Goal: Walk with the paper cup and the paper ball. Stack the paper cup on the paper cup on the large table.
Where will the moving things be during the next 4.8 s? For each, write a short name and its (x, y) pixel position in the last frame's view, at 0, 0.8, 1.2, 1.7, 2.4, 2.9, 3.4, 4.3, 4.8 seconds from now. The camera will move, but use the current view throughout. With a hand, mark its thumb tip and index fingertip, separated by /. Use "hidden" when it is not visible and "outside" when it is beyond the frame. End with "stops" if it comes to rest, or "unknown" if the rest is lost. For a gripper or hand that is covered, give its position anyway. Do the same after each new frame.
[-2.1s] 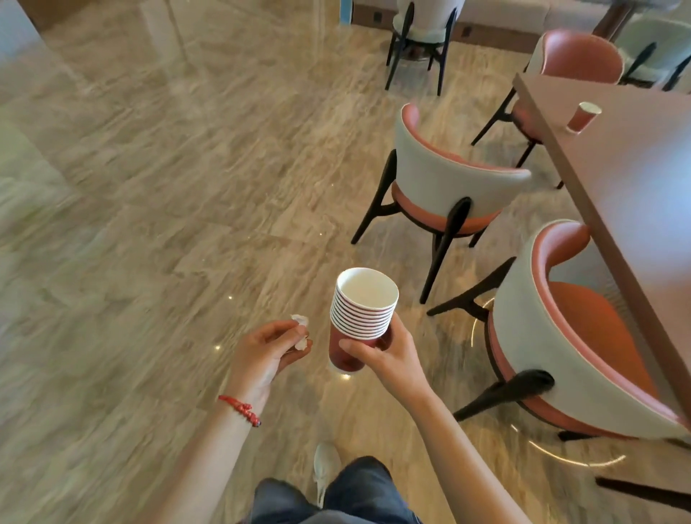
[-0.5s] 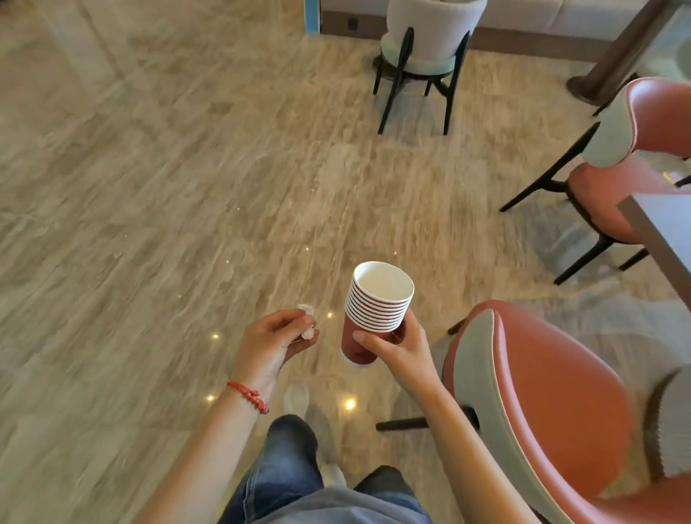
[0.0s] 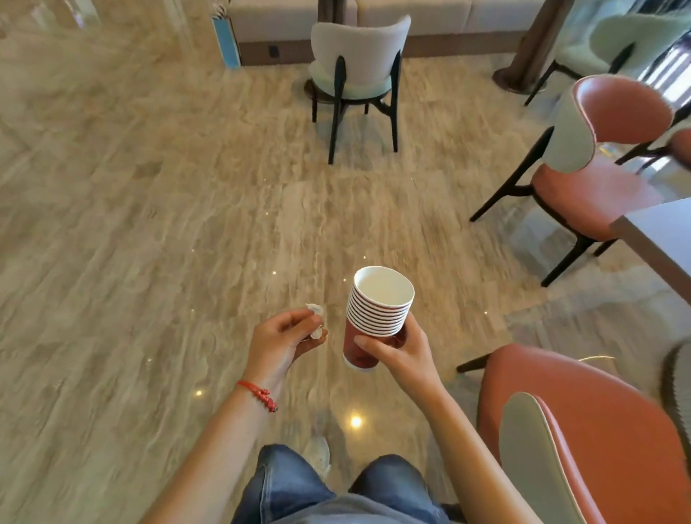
stack of red paper cups: (377, 316) (514, 198) (609, 183) (656, 163) outside outside outside outside outside
crumpled white paper ball: (315, 321) (458, 176) (552, 144) (620, 119) outside outside outside outside outside
left hand: (319, 319)/(320, 313) (461, 176)/(463, 173) (556, 143)/(558, 143) (626, 118)/(626, 120) outside outside outside outside outside
right hand: (356, 341)/(374, 308) (489, 209)/(512, 197) (576, 181)/(607, 184) (622, 160)/(658, 165) outside outside outside outside outside

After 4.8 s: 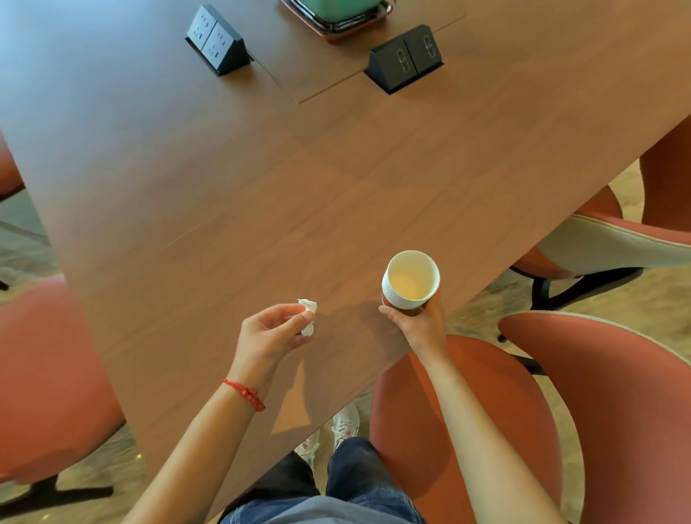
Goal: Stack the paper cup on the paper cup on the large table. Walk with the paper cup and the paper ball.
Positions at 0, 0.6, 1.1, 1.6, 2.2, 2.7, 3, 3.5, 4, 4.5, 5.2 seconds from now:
stack of red paper cups: (409, 281) (339, 290) (140, 416) outside outside hidden hidden hidden hidden hidden hidden
red paper cup: (402, 307) (332, 323) (168, 441) outside outside outside hidden hidden hidden hidden hidden
crumpled white paper ball: (308, 316) (245, 349) outside outside outside hidden hidden hidden hidden hidden hidden
left hand: (311, 312)/(313, 312) (248, 347)/(248, 343) outside outside outside unknown
right hand: (378, 308)/(410, 280) (318, 323)/(335, 291) (131, 467)/(135, 412) outside outside unknown

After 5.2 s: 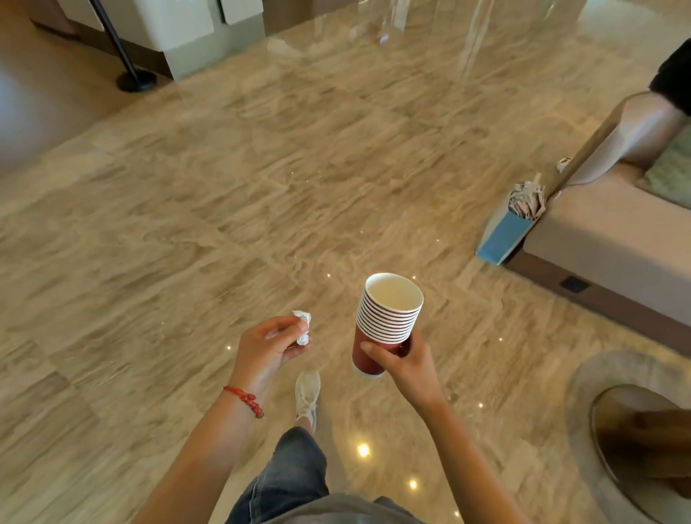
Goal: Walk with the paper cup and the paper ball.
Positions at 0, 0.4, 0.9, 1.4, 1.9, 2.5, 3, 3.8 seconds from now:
stack of red paper cups: (387, 319) (379, 172) (424, 106) (454, 60) (481, 26) outside outside outside
red paper cup: (373, 352) (365, 193) (412, 119) (443, 70) (470, 33) (505, 3) outside outside
crumpled white paper ball: (302, 326) (330, 174) (386, 103) (424, 56) (453, 18) outside outside outside
left hand: (305, 323)/(306, 322) (333, 174)/(334, 174) (389, 103)/(389, 103) (425, 57)/(427, 53) (454, 20)/(456, 17) outside outside outside
right hand: (362, 346)/(377, 321) (358, 190)/(372, 176) (408, 117)/(418, 108) (441, 66)/(450, 62) (468, 30)/(478, 28) outside outside outside

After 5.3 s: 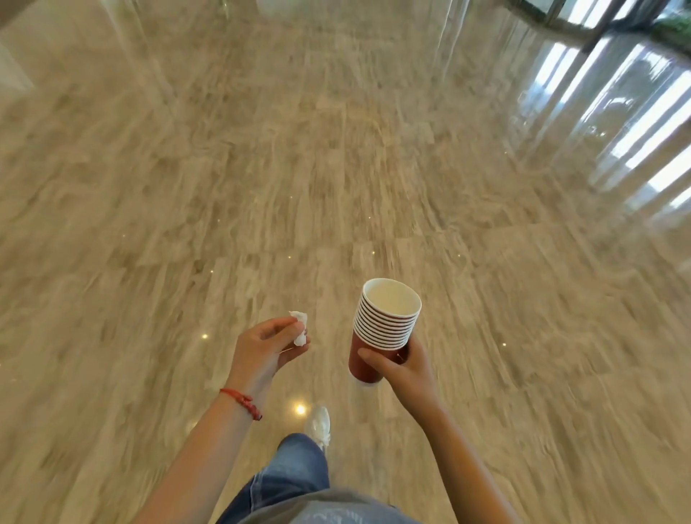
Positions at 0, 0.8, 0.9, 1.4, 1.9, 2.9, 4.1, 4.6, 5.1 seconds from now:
stack of red paper cups: (384, 324) (418, 99) (421, 84) (425, 36) (430, 8) outside outside outside outside
red paper cup: (369, 359) (409, 114) (412, 98) (418, 46) (425, 16) outside outside outside outside
crumpled white paper ball: (299, 327) (373, 102) (378, 90) (396, 30) (407, 6) outside outside outside outside
left hand: (302, 326)/(305, 325) (373, 104)/(377, 100) (378, 91)/(381, 88) (396, 29)/(397, 28) (407, 5)/(408, 5) outside outside outside outside
right hand: (360, 355)/(375, 328) (404, 112)/(411, 102) (409, 94)/(414, 89) (415, 44)/(421, 40) (422, 12)/(426, 13) outside outside outside outside

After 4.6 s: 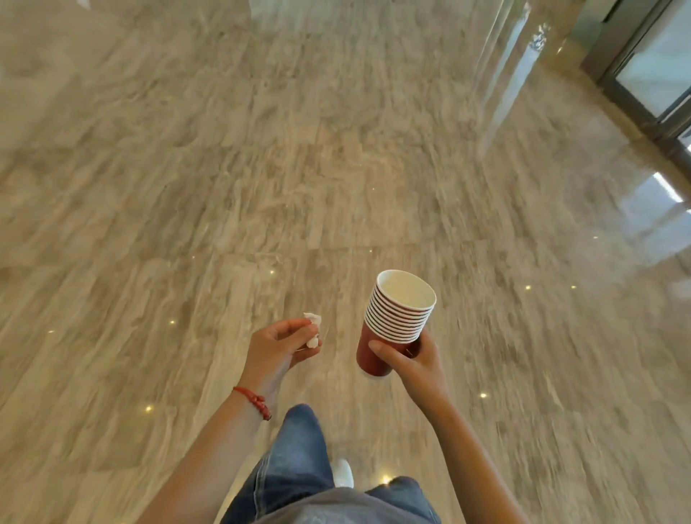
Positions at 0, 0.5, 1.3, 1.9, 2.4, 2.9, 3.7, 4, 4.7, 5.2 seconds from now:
stack of red paper cups: (396, 318) (379, 122) (396, 16) outside outside outside outside outside outside outside
red paper cup: (379, 352) (367, 142) (389, 27) outside outside outside outside outside outside outside
crumpled white paper ball: (313, 330) (335, 127) (365, 18) outside outside outside outside outside outside outside
left hand: (315, 326)/(317, 323) (336, 127)/(337, 123) (366, 19)/(368, 15) outside outside outside outside outside outside outside
right hand: (369, 347)/(384, 323) (362, 140)/(371, 127) (385, 26)/(391, 19) outside outside outside outside outside outside outside

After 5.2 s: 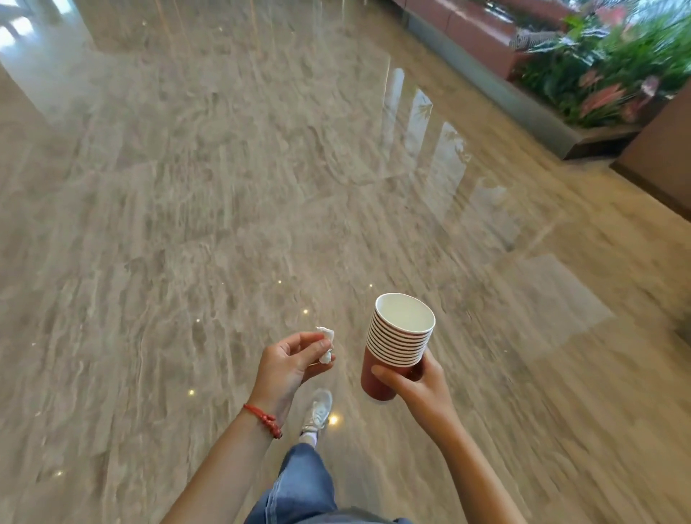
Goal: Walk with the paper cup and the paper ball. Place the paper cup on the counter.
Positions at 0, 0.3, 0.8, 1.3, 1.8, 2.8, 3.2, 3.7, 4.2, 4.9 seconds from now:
stack of red paper cups: (397, 340) (409, 246) (503, 216) (617, 196) (676, 152) outside outside outside outside outside
red paper cup: (382, 376) (390, 268) (478, 227) (587, 204) (647, 158) outside outside outside outside outside
crumpled white paper ball: (326, 344) (352, 233) (458, 193) (575, 158) (632, 120) outside outside outside outside outside
left hand: (329, 342)/(330, 337) (355, 230)/(357, 229) (461, 194)/(463, 192) (574, 163)/(584, 156) (632, 122)/(638, 118) outside outside outside outside outside
right hand: (372, 374)/(388, 347) (384, 266)/(400, 250) (472, 219)/(495, 218) (580, 201)/(607, 196) (644, 154)/(666, 154) outside outside outside outside outside

